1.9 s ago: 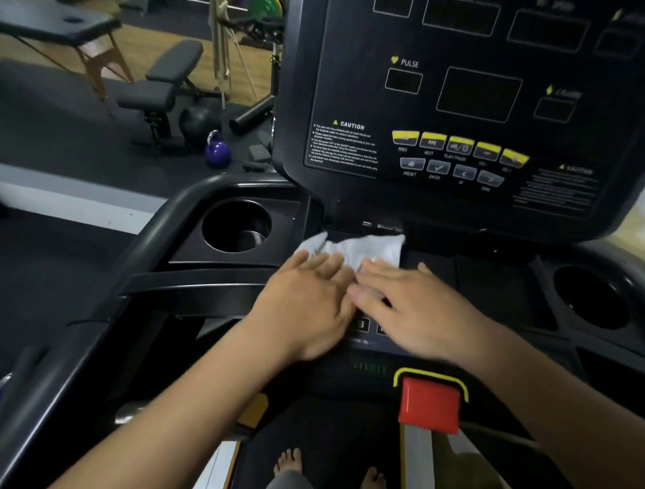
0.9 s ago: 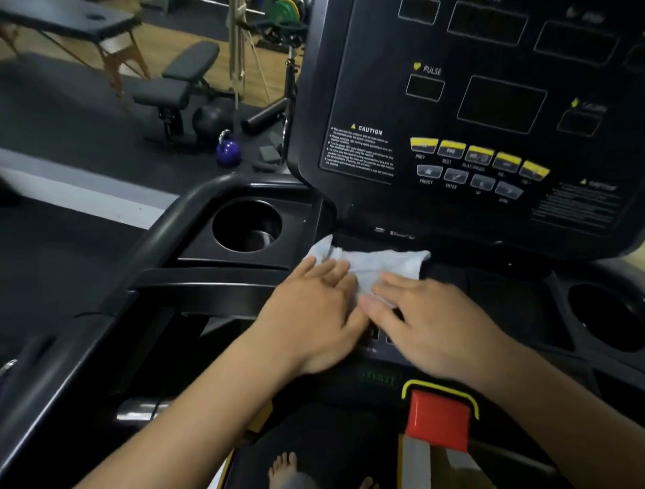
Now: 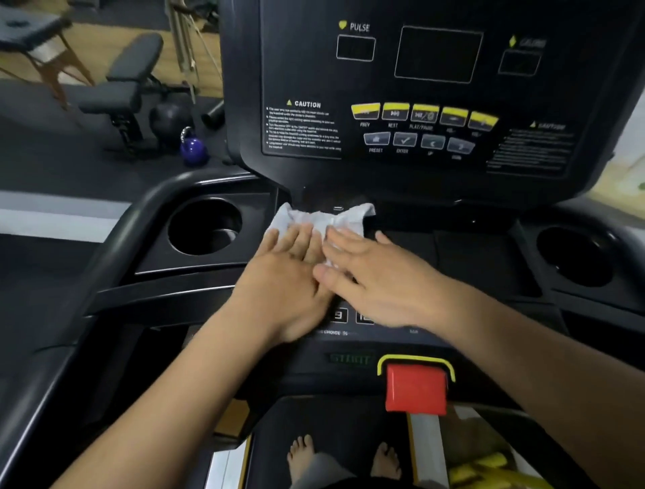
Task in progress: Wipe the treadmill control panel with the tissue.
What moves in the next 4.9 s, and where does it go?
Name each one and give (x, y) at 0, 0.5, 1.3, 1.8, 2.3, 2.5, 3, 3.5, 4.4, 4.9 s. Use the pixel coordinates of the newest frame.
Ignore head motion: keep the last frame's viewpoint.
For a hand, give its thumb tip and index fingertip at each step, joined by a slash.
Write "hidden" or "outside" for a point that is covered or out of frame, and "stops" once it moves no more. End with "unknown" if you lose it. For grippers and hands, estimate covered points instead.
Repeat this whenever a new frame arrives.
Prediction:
white tissue: (321, 224) (335, 254) (329, 251) (480, 253) (485, 268) (478, 239) (492, 261) (510, 279) (509, 339) (517, 356)
left hand: (332, 269)/(323, 223) (350, 301)/(343, 254) (323, 308)/(310, 274) (497, 334)/(468, 262) (517, 345)/(487, 270) (522, 303)/(479, 240) (530, 338)/(496, 262) (532, 360)/(502, 273) (492, 397)/(477, 340) (508, 398)/(489, 346)
right hand: (318, 272)/(317, 239) (353, 309)/(341, 264) (304, 307)/(313, 271) (476, 288)/(453, 262) (493, 302)/(467, 273) (481, 252)/(469, 240) (518, 297)/(481, 264) (575, 338)/(524, 279) (537, 401)/(524, 341) (548, 400)/(534, 342)

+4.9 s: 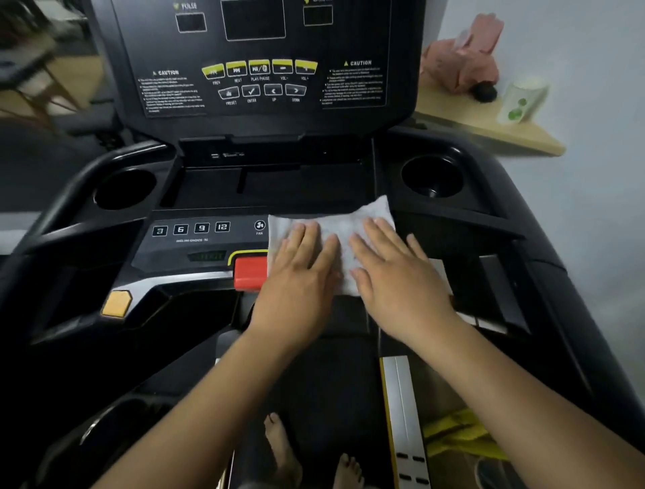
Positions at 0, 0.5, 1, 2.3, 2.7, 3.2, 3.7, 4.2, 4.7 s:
white tissue: (338, 242) (341, 236) (353, 252) (350, 270) (342, 232) (336, 240) (337, 231) (325, 246) (308, 232)
left hand: (329, 272)/(324, 240) (351, 291)/(335, 237) (361, 304)/(349, 229) (351, 294)/(340, 248) (350, 256)/(333, 209) (345, 271)/(328, 220) (339, 260)/(329, 212) (320, 266)/(316, 225) (296, 245)/(298, 210)
right hand: (357, 269)/(355, 231) (339, 290)/(354, 234) (351, 307)/(360, 250) (360, 300)/(361, 251) (342, 289)/(350, 216) (333, 250)/(341, 207) (339, 237)/(344, 197) (331, 256)/(339, 216) (309, 247)/(315, 206)

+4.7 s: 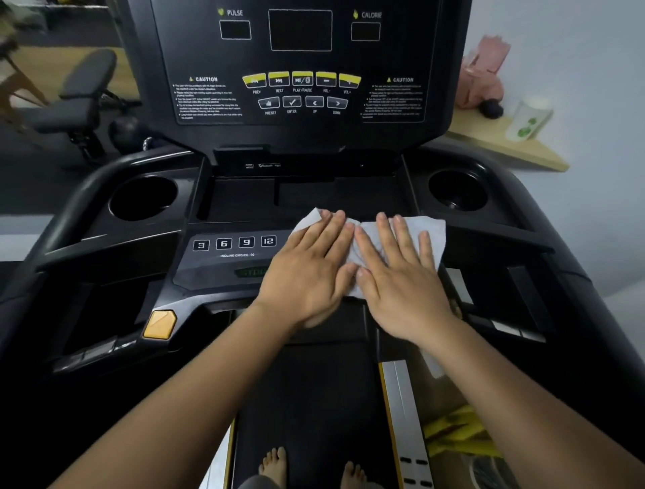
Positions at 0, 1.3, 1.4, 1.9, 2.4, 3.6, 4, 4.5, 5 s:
white tissue: (360, 247) (208, 264) (196, 256) (212, 256) (229, 261) (209, 258) (213, 254) (224, 252) (230, 250)
left hand: (350, 261)/(344, 224) (186, 294)/(174, 254) (181, 276)/(180, 244) (202, 280)/(193, 242) (220, 284)/(209, 238) (198, 267)/(187, 233) (205, 264)/(187, 228) (219, 260)/(207, 223) (228, 259)/(218, 220)
right hand: (363, 262)/(366, 221) (199, 287)/(184, 246) (196, 274)/(179, 235) (205, 276)/(195, 235) (232, 280)/(232, 238) (213, 270)/(210, 227) (221, 261)/(214, 223) (229, 257)/(217, 222) (235, 259)/(227, 221)

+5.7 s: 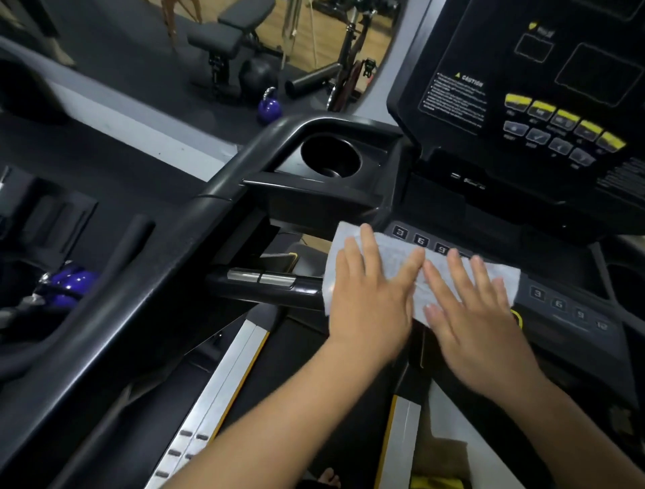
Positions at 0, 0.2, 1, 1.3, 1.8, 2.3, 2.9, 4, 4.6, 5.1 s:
white tissue: (418, 272) (423, 251) (449, 269) (422, 250) (437, 266) (519, 297) (577, 308) (483, 270) (392, 255) (420, 237)
left hand: (406, 284)/(408, 238) (419, 258)/(420, 217) (444, 273)/(445, 231) (416, 261)/(425, 221) (429, 286)/(433, 249) (515, 302)/(526, 260) (595, 335)/(615, 294) (487, 290)/(487, 245) (377, 275)/(381, 235) (427, 246)/(425, 215)
right hand: (431, 303)/(430, 262) (429, 266)/(432, 227) (464, 293)/(469, 252) (426, 265)/(435, 225) (453, 300)/(455, 251) (531, 322)/(539, 283) (591, 334)/(607, 303) (484, 287)/(499, 246) (392, 266)/(397, 222) (422, 272)/(438, 227)

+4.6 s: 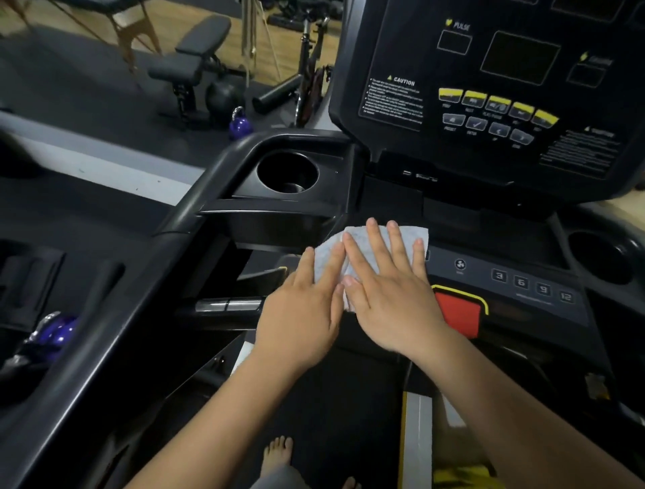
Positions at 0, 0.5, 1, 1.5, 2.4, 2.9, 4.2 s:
white tissue: (353, 262) (379, 239) (396, 266) (363, 269) (386, 263) (471, 286) (363, 268)
left hand: (340, 284)/(340, 243) (385, 248)/(383, 216) (398, 277)/(398, 242) (361, 277)/(363, 246) (380, 282)/(370, 244) (480, 314)/(472, 269) (360, 327)/(350, 265)
right hand: (353, 273)/(352, 228) (384, 274)/(394, 227) (418, 308)/(415, 253) (367, 310)/(373, 254) (391, 277)/(397, 234) (492, 309)/(489, 264) (346, 286)/(367, 237)

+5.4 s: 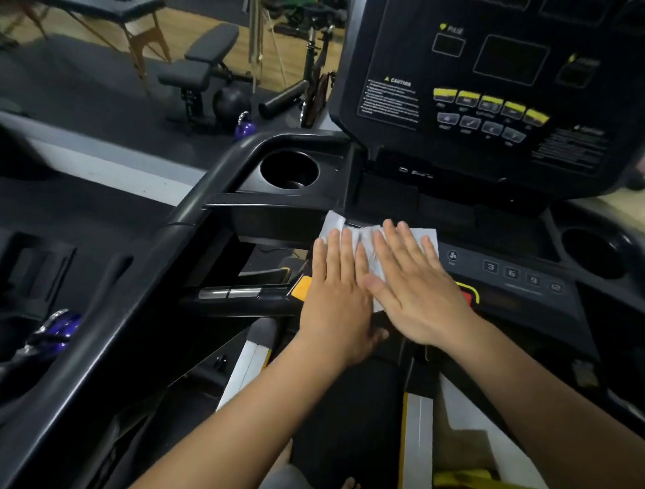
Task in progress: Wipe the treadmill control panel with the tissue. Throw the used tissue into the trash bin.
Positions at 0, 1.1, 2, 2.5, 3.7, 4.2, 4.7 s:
white tissue: (371, 252) (416, 250) (526, 278) (551, 350) outside outside hidden
left hand: (393, 313)/(361, 237) (422, 289)/(399, 227) (534, 355)/(534, 267) (498, 364)/(535, 346) outside/(643, 218) unknown
right hand: (371, 272)/(381, 227) (407, 268)/(426, 230) (531, 296)/(538, 261) (540, 384)/(566, 346) outside unknown

